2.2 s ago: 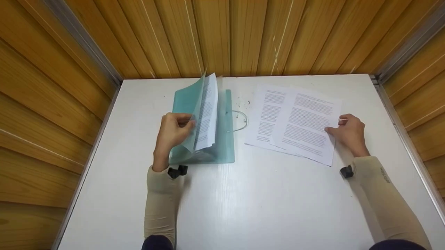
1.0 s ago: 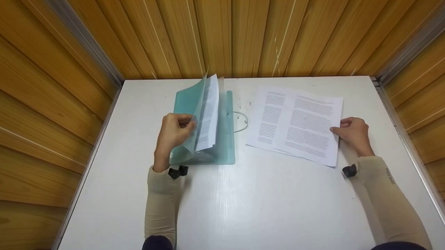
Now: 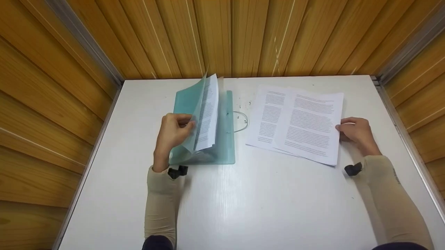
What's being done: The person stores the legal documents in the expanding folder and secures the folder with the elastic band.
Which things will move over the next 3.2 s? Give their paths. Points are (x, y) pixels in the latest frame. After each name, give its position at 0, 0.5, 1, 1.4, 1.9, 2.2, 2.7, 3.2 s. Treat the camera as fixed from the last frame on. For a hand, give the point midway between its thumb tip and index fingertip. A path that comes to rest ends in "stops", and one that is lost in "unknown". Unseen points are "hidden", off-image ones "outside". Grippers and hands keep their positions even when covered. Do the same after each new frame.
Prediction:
printed paper document: (309, 126) (311, 124) (312, 120) (311, 118) (307, 117) (307, 116) (304, 114) (298, 111)
right hand: (343, 126) (345, 126) (343, 125) (342, 124) (339, 121) (338, 120) (336, 118) (328, 115)

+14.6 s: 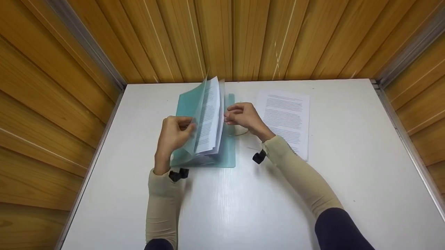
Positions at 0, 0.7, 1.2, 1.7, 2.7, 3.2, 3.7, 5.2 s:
right hand: (230, 115) (247, 113) (266, 111) (286, 109) (307, 122) (308, 124) (307, 125) (311, 122)

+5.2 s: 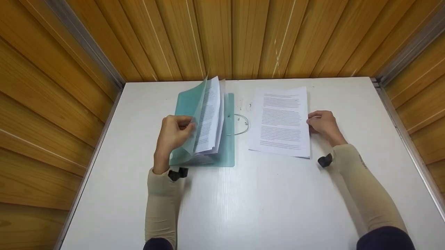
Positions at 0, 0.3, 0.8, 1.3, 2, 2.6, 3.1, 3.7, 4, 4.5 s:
printed paper document: (281, 122) (281, 120) (281, 120) (285, 119) (287, 116) (281, 116) (276, 116) (267, 116) (264, 117) (258, 118)
right hand: (312, 121) (311, 121) (312, 122) (315, 122) (318, 121) (312, 120) (306, 120) (298, 118) (294, 119) (288, 120)

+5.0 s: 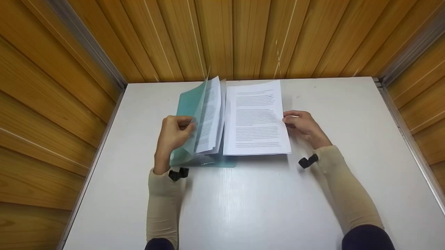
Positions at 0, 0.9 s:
right hand: (286, 120) (277, 121)

